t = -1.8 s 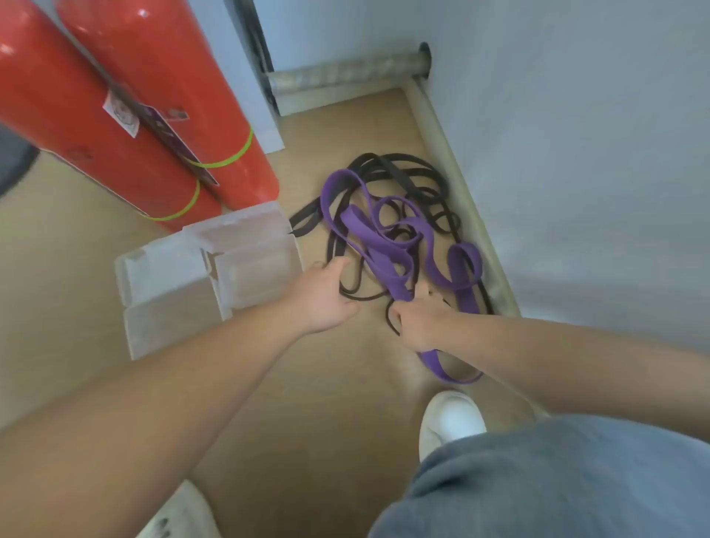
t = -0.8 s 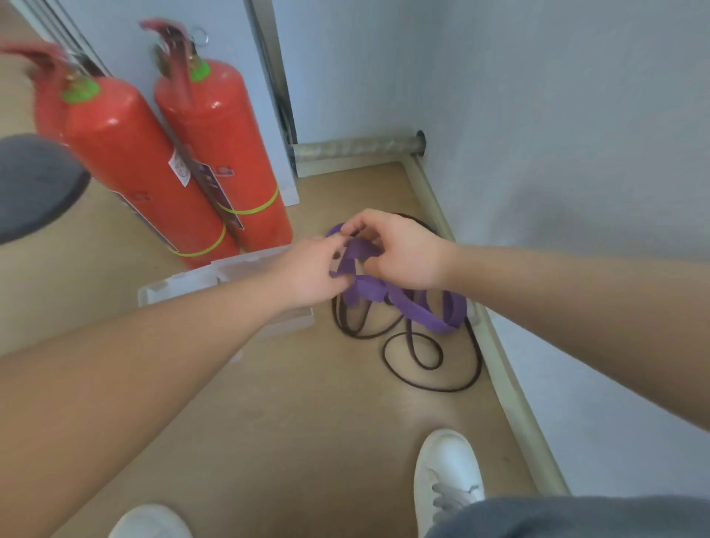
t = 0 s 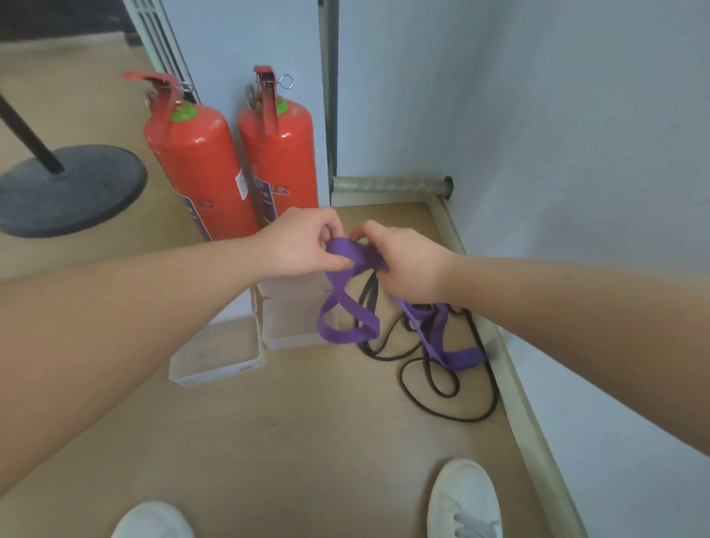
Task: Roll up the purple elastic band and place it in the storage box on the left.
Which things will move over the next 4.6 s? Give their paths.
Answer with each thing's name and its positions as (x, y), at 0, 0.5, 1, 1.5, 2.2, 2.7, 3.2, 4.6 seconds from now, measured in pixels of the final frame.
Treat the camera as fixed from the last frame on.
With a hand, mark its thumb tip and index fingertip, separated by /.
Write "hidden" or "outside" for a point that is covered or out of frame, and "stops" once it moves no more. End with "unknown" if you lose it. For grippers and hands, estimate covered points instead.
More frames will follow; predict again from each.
purple elastic band: (361, 277) (359, 304) (378, 325) (385, 340) (378, 361) (372, 345) (372, 353) (361, 352)
left hand: (355, 267)/(341, 246) (362, 288)/(364, 255) (377, 304)/(382, 266) (370, 305)/(367, 284) (368, 360)/(358, 337) (349, 333)/(346, 311) (361, 342)/(365, 319) (354, 345)/(360, 323)
right hand: (387, 269)/(353, 238) (390, 293)/(384, 270) (366, 319)/(397, 297) (383, 339)/(393, 322) (372, 344)/(368, 337) (375, 329)/(382, 318) (366, 332)/(363, 320) (360, 341)/(367, 337)

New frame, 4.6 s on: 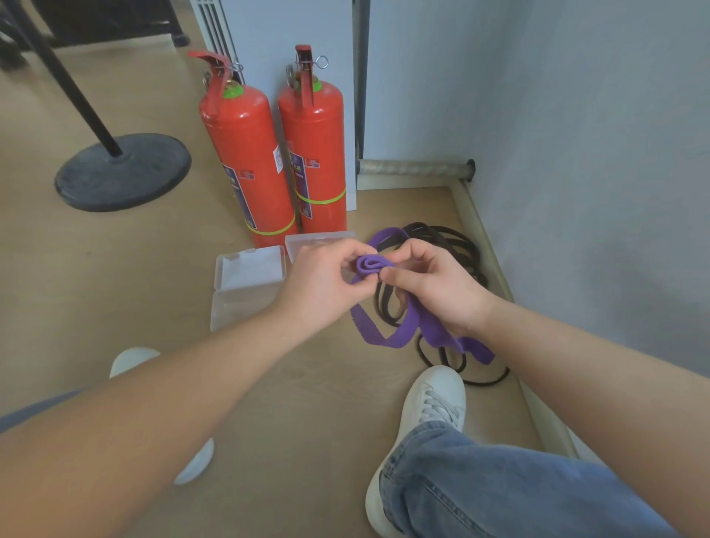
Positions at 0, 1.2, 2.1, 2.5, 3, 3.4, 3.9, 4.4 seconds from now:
purple elastic band: (380, 283) (383, 301) (380, 294) (387, 295) (388, 298) (378, 291) (388, 290) (385, 269)
left hand: (375, 277)/(380, 258) (371, 291)/(383, 268) (371, 269)/(364, 248) (372, 267)/(376, 268) (379, 290)/(369, 278) (368, 268)/(359, 260) (381, 285)/(372, 274) (368, 258)/(364, 245)
right hand: (380, 274)/(385, 269) (381, 295)/(388, 283) (376, 286)/(374, 268) (382, 282)/(386, 271) (384, 291)/(382, 269) (378, 273)/(380, 257) (383, 284)/(379, 264) (380, 270)/(387, 245)

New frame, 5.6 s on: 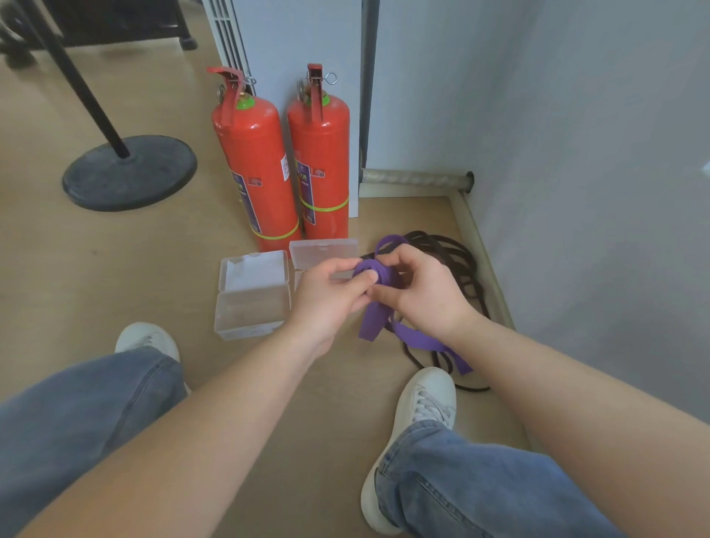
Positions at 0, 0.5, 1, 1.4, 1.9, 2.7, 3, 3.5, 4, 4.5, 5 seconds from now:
left hand: (370, 274)/(363, 262) (375, 296)/(370, 268) (370, 295)/(374, 293) (373, 298)/(372, 287) (366, 281)/(366, 260) (366, 283)/(364, 257) (371, 288)/(372, 272) (364, 287)/(367, 271) (362, 271)/(369, 254) (368, 277)/(368, 257) (366, 273)/(363, 242)
right hand: (369, 288)/(377, 269) (380, 301)/(373, 283) (372, 298)/(366, 277) (376, 279)/(373, 267) (376, 285)/(374, 272) (382, 287)/(372, 263) (382, 292)/(374, 272) (383, 282)/(379, 267) (377, 273)/(379, 254) (375, 276)/(375, 258) (379, 280)/(375, 251)

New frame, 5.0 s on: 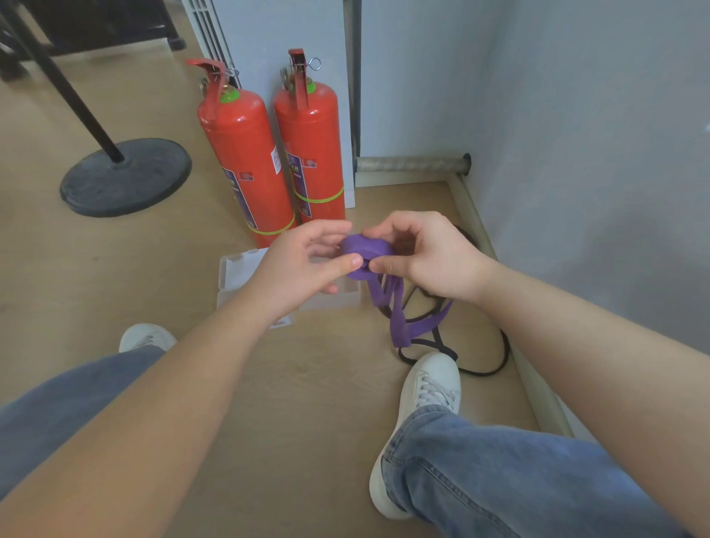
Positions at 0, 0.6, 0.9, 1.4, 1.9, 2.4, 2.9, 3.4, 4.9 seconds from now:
purple elastic band: (372, 263) (367, 256) (369, 267) (363, 255) (360, 274) (364, 279) (362, 253) (352, 252) (346, 255)
left hand: (358, 259)/(353, 228) (352, 254)/(351, 233) (356, 268)/(354, 239) (346, 254)/(354, 237) (357, 269)/(361, 255) (360, 266)/(358, 235) (349, 242)/(356, 232) (350, 247)/(354, 227) (338, 254)/(340, 234)
right hand: (371, 266)/(365, 236) (372, 253)/(375, 230) (369, 264)/(368, 245) (371, 259)/(378, 235) (366, 269)/(362, 248) (371, 283)/(358, 254) (374, 257)/(378, 236) (360, 256)/(358, 232) (362, 258)/(352, 228)

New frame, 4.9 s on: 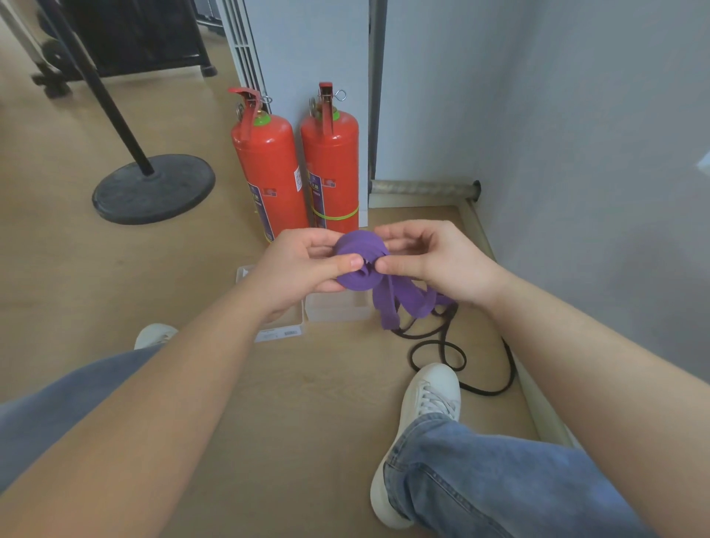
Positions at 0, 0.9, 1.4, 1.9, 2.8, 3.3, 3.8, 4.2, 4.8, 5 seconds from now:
purple elastic band: (365, 264) (368, 264) (365, 277) (364, 282) (370, 289) (376, 279) (374, 286) (377, 306) (375, 284) (374, 281)
left hand: (358, 263)/(360, 245) (358, 259)/(364, 246) (357, 270)/(359, 246) (367, 280)/(367, 254) (373, 283)/(371, 250) (366, 271)/(366, 250) (363, 285)/(362, 266) (372, 312)/(374, 288) (361, 285)/(365, 270) (360, 279)/(364, 264)
right hand: (379, 268)/(371, 240) (384, 261)/(376, 241) (371, 273)/(367, 244) (376, 283)/(374, 264) (378, 288)/(368, 271) (381, 285)/(379, 267) (384, 298)/(380, 280) (381, 320)/(383, 303) (396, 273)/(387, 258) (390, 272)/(383, 259)

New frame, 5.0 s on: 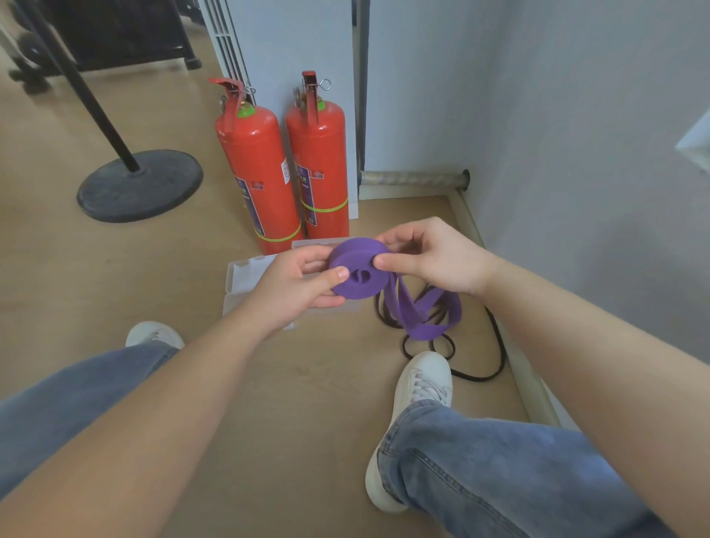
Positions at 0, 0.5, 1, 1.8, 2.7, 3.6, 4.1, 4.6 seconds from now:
purple elastic band: (361, 270) (358, 284) (360, 274) (359, 284) (360, 298) (359, 276) (358, 271) (357, 269)
left hand: (347, 269)/(350, 253) (358, 286)/(360, 259) (352, 275)/(355, 248) (354, 279)/(356, 247) (354, 286)/(355, 273) (347, 267)/(348, 246) (349, 258)/(351, 241) (349, 257)/(347, 228)
right hand: (376, 261)/(368, 248) (366, 279)/(358, 267) (369, 280)/(364, 259) (371, 297)/(365, 278) (372, 300)/(365, 279) (376, 276)/(371, 256) (371, 263)/(362, 243) (370, 262)/(362, 243)

